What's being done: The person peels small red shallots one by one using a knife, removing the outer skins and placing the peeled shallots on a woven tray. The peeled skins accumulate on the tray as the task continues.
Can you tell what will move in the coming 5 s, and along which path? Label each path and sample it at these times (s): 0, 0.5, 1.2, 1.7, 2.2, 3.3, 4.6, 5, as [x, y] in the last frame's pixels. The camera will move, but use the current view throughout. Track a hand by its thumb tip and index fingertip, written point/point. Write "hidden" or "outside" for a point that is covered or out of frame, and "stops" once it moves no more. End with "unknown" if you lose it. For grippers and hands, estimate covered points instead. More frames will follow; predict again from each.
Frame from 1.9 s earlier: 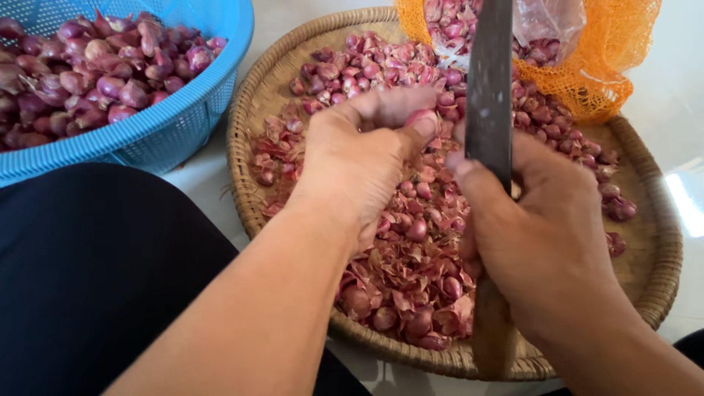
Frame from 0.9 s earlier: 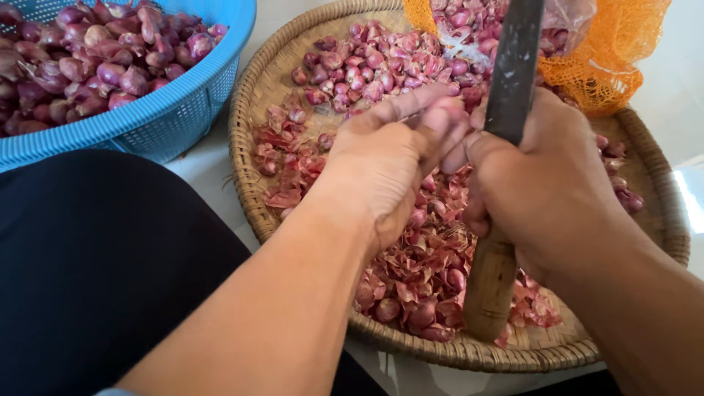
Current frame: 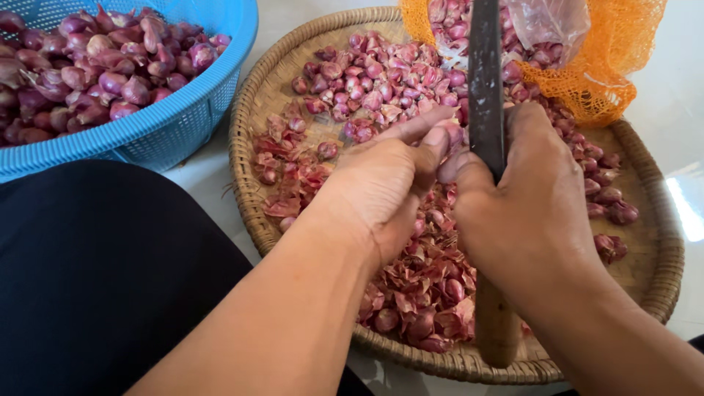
wooden-handled knife: [489, 165] [494, 166] [499, 161] [486, 173] [478, 175] [491, 163] [484, 219] [490, 187]
small red shallot: [449, 134] [452, 142] [440, 126] [437, 134] [433, 136] [449, 145] hidden hidden
small red shallot: hidden hidden hidden hidden hidden hidden [406, 169] [446, 147]
left hand: [440, 139]/[446, 111] [443, 125]/[455, 127] [440, 148]/[447, 111] [437, 154]/[435, 120] [421, 147]/[425, 118] [440, 151]/[438, 135] [420, 180]/[413, 182] [451, 151]/[447, 147]
right hand: [465, 159]/[487, 151] [471, 165]/[495, 155] [469, 162]/[462, 153] [468, 171]/[468, 166] [455, 175]/[453, 161] [468, 168]/[478, 158] [458, 212]/[461, 218] [462, 183]/[458, 183]

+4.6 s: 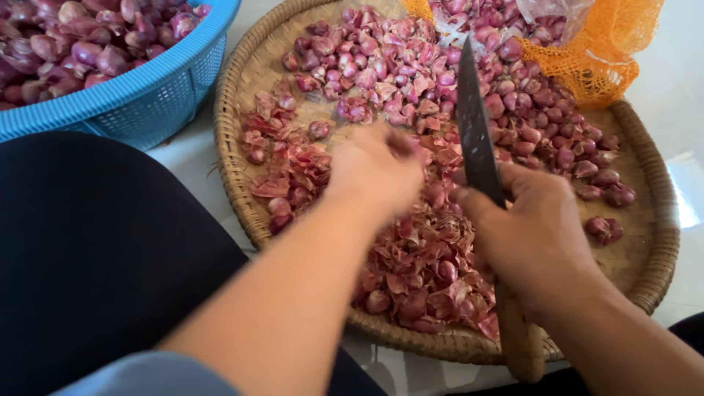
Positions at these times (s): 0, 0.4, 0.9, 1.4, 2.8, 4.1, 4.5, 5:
wooden-handled knife: [488, 200] [496, 166] [510, 156] [507, 156] [470, 213] [488, 187] [504, 204] [502, 221]
small red shallot: [407, 147] [451, 123] [479, 126] [468, 119] hidden hidden hidden hidden
left hand: [421, 159]/[414, 161] [456, 127]/[451, 123] [479, 131]/[478, 132] [466, 119]/[470, 121] [409, 190]/[401, 184] [458, 164]/[452, 169] [464, 173]/[461, 166] [447, 172]/[454, 145]
right hand: [461, 193]/[464, 199] [467, 162]/[462, 162] [481, 157]/[496, 148] [472, 156]/[475, 146] [439, 205]/[445, 205] [476, 191]/[491, 180] [481, 193]/[482, 199] [473, 185]/[467, 183]

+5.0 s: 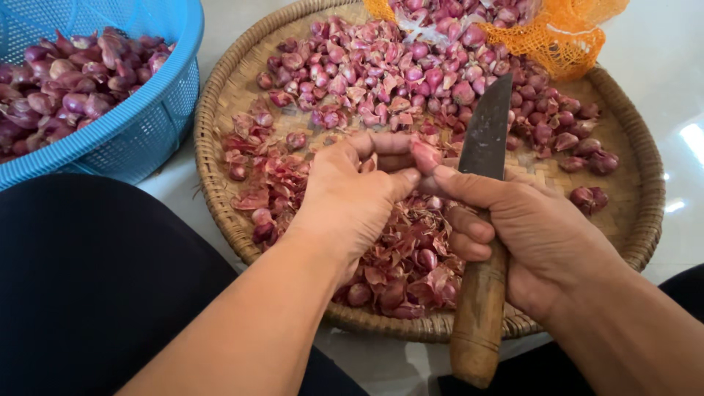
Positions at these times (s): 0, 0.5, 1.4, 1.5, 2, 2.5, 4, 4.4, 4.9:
wooden-handled knife: [481, 209] [475, 192] [477, 190] [475, 191] [489, 196] [486, 187] [469, 189] [463, 201] [474, 219]
small red shallot: [426, 155] [426, 159] [430, 164] [429, 166] [426, 143] [413, 153] [428, 162] [434, 177] hidden
left hand: [416, 170]/[421, 141] [432, 173]/[419, 150] [432, 185]/[427, 145] [431, 189]/[428, 146] [422, 151]/[426, 130] [416, 144]/[417, 144] [419, 162]/[423, 153] [430, 174]/[426, 167] [352, 142]/[341, 163]
right hand: [445, 177]/[441, 176] [438, 190]/[445, 185] [444, 195]/[455, 168] [441, 196]/[452, 167] [456, 195]/[465, 177] [460, 192]/[474, 170] [447, 190]/[449, 169] [443, 200]/[449, 169] [441, 212]/[447, 214]

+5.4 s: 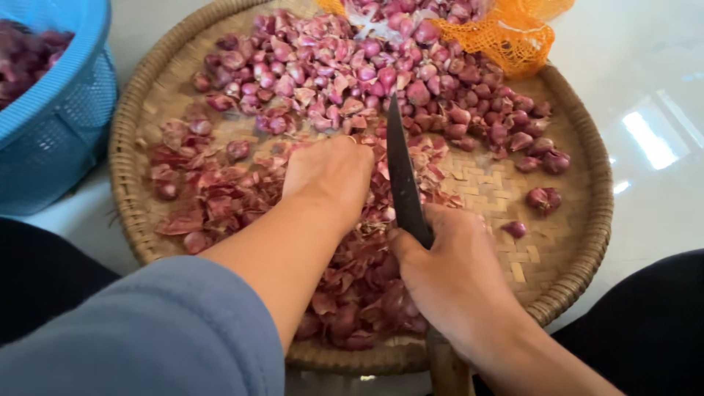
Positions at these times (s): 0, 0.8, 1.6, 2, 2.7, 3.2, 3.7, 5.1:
wooden-handled knife: [421, 244] [436, 205] [445, 212] [442, 204] [438, 197] [393, 195] outside [461, 175]
small red shallot: hidden [386, 200] [389, 191] [392, 191] [397, 178] [325, 185] hidden hidden
pile of shallot skins: [357, 275] [357, 275] [357, 275] [357, 275] [357, 275] [357, 275] [357, 275] [363, 238]
left hand: [347, 176]/[352, 174] [382, 189]/[389, 190] [392, 198]/[388, 166] [387, 177]/[378, 182] [396, 171]/[389, 186] [298, 163]/[322, 172] outside [332, 182]/[307, 178]
right hand: [396, 233]/[397, 248] [399, 193]/[401, 211] [405, 195]/[412, 214] [410, 197]/[410, 212] [414, 196]/[424, 176] [350, 179]/[363, 204] outside [438, 211]/[426, 200]

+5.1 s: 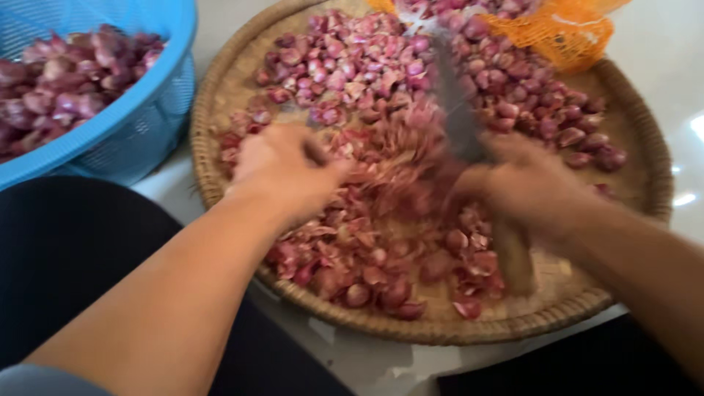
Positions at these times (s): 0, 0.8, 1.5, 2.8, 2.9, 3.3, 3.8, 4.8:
wooden-handled knife: [475, 163] [468, 245] [502, 220] [514, 151] [499, 198] [483, 147] [451, 199] [488, 211]
pile of shallot skins: [380, 220] [423, 168] [388, 148] [356, 130] [342, 131] [391, 127] [318, 127] [318, 127]
left hand: [350, 170]/[327, 167] [374, 248]/[369, 261] [345, 285]/[350, 271] [282, 217]/[259, 203] [285, 257]/[262, 260] [336, 136]/[354, 116] [361, 210]/[361, 183] [370, 200]/[380, 166]
right hand: [452, 198]/[440, 187] [460, 263]/[436, 266] [489, 234]/[473, 233] [477, 169]/[460, 165] [479, 216]/[462, 215] [461, 168]/[447, 155] [419, 201]/[424, 200] [461, 204]/[459, 205]

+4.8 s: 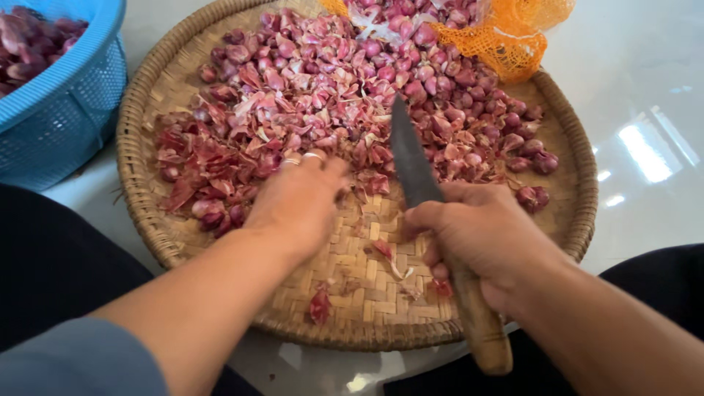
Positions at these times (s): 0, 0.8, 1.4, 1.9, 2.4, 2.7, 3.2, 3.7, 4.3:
wooden-handled knife: [435, 220] [400, 179] [398, 185] [396, 189] [407, 180] [420, 174] [405, 179] [403, 179] [414, 179]
small red shallot: hidden [345, 158] [354, 157] [358, 161] [385, 174] [356, 158] [345, 150] [360, 161] [367, 156]
left hand: [323, 207]/[335, 173] [346, 158]/[339, 148] [350, 159]/[343, 154] [360, 157]/[355, 160] [384, 170]/[372, 167] [369, 163]/[357, 152] [367, 164]/[356, 158] [369, 181]/[363, 166] [360, 172]/[372, 145]
right hand: [408, 213]/[408, 214] [385, 183]/[378, 193] [386, 193]/[377, 162] [382, 200]/[382, 172] [394, 187]/[407, 168] [401, 178]/[403, 187] [388, 193]/[384, 185] [392, 196]/[393, 169] [398, 188]/[400, 159]

